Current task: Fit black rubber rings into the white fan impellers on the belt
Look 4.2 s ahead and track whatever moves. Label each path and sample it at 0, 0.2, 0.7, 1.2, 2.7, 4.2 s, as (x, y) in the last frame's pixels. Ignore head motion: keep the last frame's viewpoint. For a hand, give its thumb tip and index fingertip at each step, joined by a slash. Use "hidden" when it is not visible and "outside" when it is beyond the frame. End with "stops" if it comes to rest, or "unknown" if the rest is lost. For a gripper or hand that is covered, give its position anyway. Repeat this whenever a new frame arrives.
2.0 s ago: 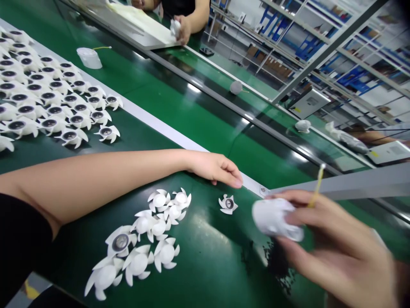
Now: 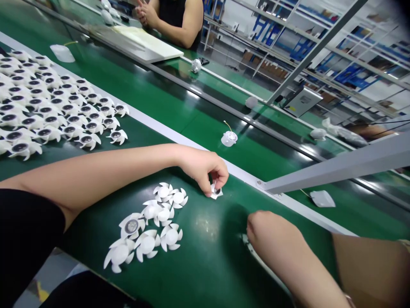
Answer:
white fan housing with yellow wire: (322, 198) (322, 198) (322, 198) hidden hidden (182, 118)
left hand: (210, 195)/(216, 191) (208, 189)/(215, 184) (209, 195)/(218, 186) (208, 194)/(214, 182) (220, 187)/(223, 179) (178, 205)/(196, 188)
right hand: (260, 230)/(257, 241) (260, 230)/(253, 237) (238, 206)/(238, 211) (219, 193)/(218, 192) unknown

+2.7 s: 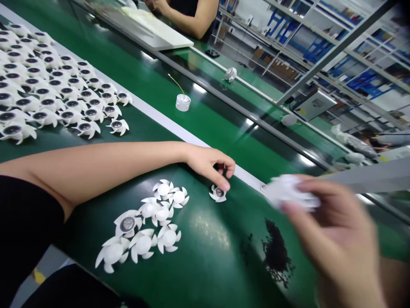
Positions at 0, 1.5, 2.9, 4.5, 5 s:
white fan impeller: (179, 197) (177, 202) (222, 207) (219, 207) (217, 210)
left hand: (224, 190)/(228, 181) (178, 206)/(198, 188) (212, 213)/(230, 202) (210, 213)/(227, 203) (211, 218)/(226, 204)

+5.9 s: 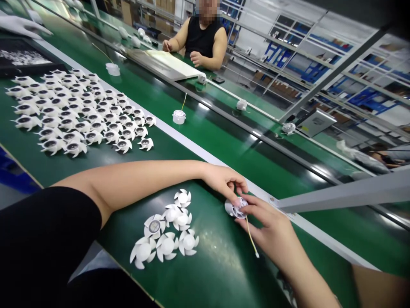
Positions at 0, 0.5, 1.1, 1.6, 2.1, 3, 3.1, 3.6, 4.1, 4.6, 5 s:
white fan impeller: (188, 242) (188, 242) (188, 242) (188, 242) (188, 242) (212, 229) (210, 231) (229, 218) (223, 213) stops
white fan housing with yellow wire: (236, 206) (237, 210) (267, 162) stops
left hand: (239, 206)/(246, 195) (239, 198)/(244, 190) (246, 176)/(242, 173) (225, 243)/(239, 199) unknown
right hand: (241, 217)/(239, 212) (237, 215)/(237, 212) (238, 224)/(231, 212) (237, 221)/(232, 215) (235, 222)/(231, 214) (292, 254)/(301, 258) (287, 251)/(296, 258) (281, 250)/(272, 253) (276, 252)/(269, 252) (279, 248)/(283, 261) (281, 255)/(275, 257)

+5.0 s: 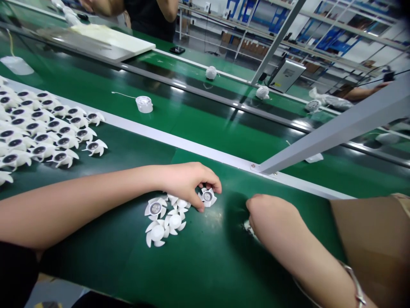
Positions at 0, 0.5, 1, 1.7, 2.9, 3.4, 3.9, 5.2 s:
white fan housing with yellow wire: (314, 158) (314, 158) (314, 158) (314, 158) (209, 205) (214, 186) (268, 120) (268, 120)
left hand: (202, 212)/(219, 196) (203, 210)/(226, 182) (201, 207)/(227, 176) (202, 214)/(225, 183) (207, 202)/(219, 175) (205, 154)/(205, 141) (225, 184)/(242, 160) outside
right hand: (266, 217)/(260, 222) (215, 200)/(215, 205) (218, 205)/(212, 209) (247, 162)/(241, 160) (207, 215)/(202, 202) (206, 193)/(209, 175) outside outside

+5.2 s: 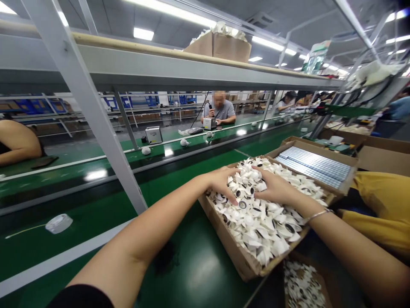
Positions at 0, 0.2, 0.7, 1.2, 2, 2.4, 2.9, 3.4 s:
bunch of white fan impellers: (245, 182) (247, 184) (246, 185) (246, 186) (247, 167) (224, 174) (80, 267) outside
left hand: (236, 205)/(240, 170) (234, 204)/(241, 171) (239, 202)/(244, 172) (243, 202)/(243, 172) (242, 185)/(244, 157) (218, 198)/(221, 163) outside/(87, 244) outside
right hand: (256, 193)/(252, 166) (257, 193)/(250, 167) (258, 197)/(245, 172) (257, 195)/(244, 172) (253, 181)/(245, 156) (231, 190)/(222, 163) (100, 288)/(87, 241) outside

